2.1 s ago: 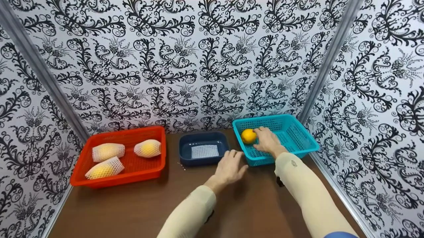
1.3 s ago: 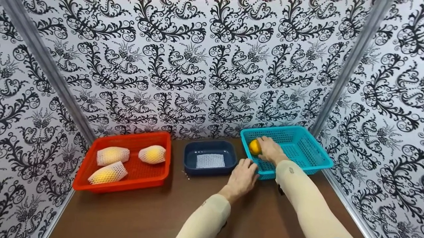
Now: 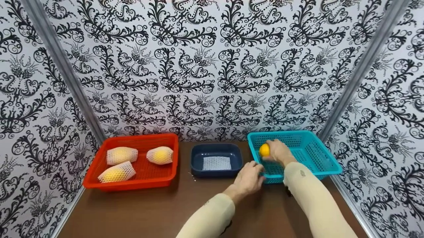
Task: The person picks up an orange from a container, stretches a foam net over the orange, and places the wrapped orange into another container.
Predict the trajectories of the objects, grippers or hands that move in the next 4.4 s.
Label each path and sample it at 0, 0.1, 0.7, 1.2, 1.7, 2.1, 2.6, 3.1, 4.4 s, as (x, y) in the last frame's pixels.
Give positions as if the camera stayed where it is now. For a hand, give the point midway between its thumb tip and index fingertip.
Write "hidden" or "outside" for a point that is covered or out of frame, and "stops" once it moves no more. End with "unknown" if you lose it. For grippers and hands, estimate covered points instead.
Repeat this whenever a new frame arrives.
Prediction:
orange: (265, 150) (267, 148) (253, 153) (228, 182) (222, 197) (223, 201) (223, 201) (224, 203) (223, 199)
left hand: (264, 176) (263, 174) (245, 168) (228, 182) (224, 196) (225, 201) (222, 198) (214, 169) (213, 162)
right hand: (265, 152) (266, 150) (252, 152) (228, 179) (223, 194) (224, 199) stops

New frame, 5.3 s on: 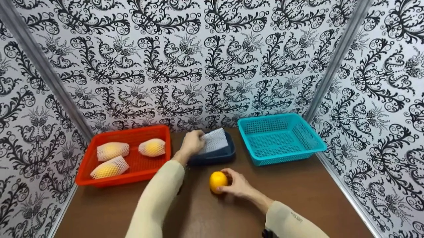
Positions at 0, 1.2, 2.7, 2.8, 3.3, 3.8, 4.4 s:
orange: (218, 181) (197, 206) (197, 206) (197, 206) (197, 206) (197, 206) (203, 198)
white foam net: (213, 141) (202, 157) (205, 171) (206, 172) (211, 165) (202, 170) (202, 175)
left hand: (205, 141) (196, 157) unknown
right hand: (220, 183) (219, 174) (215, 161) (214, 161) (218, 160) (210, 164) (213, 173)

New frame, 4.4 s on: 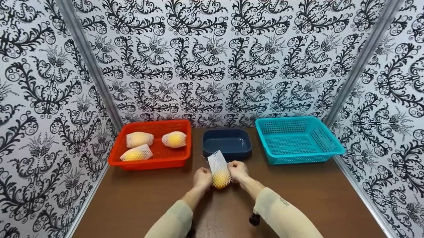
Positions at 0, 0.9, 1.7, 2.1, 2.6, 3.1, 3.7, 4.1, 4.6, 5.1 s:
orange: (221, 179) (225, 175) (222, 166) (225, 166) (226, 163) (234, 160) (237, 164) (232, 164) (223, 163) (219, 164)
white foam net: (219, 169) (224, 167) (220, 162) (222, 162) (224, 158) (231, 156) (231, 160) (227, 159) (222, 160) (218, 161)
left hand: (211, 173) (216, 167) (211, 162) (209, 161) (213, 162) (224, 160) (231, 166) (230, 167) (227, 166) (224, 166)
right hand: (229, 167) (233, 165) (230, 161) (224, 163) (227, 163) (236, 159) (237, 162) (235, 163) (230, 166) (226, 166)

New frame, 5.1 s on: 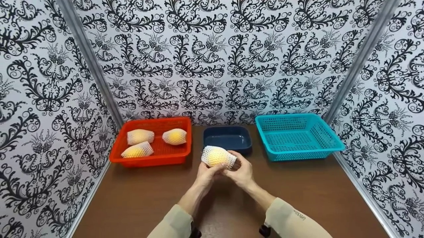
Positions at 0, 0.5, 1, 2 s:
orange: (217, 158) (205, 155) (175, 139) (167, 147)
white foam net: (218, 157) (205, 155) (176, 139) (170, 147)
left hand: (223, 162) (208, 156) (177, 141) (169, 148)
right hand: (225, 163) (219, 161) (207, 160) (185, 156)

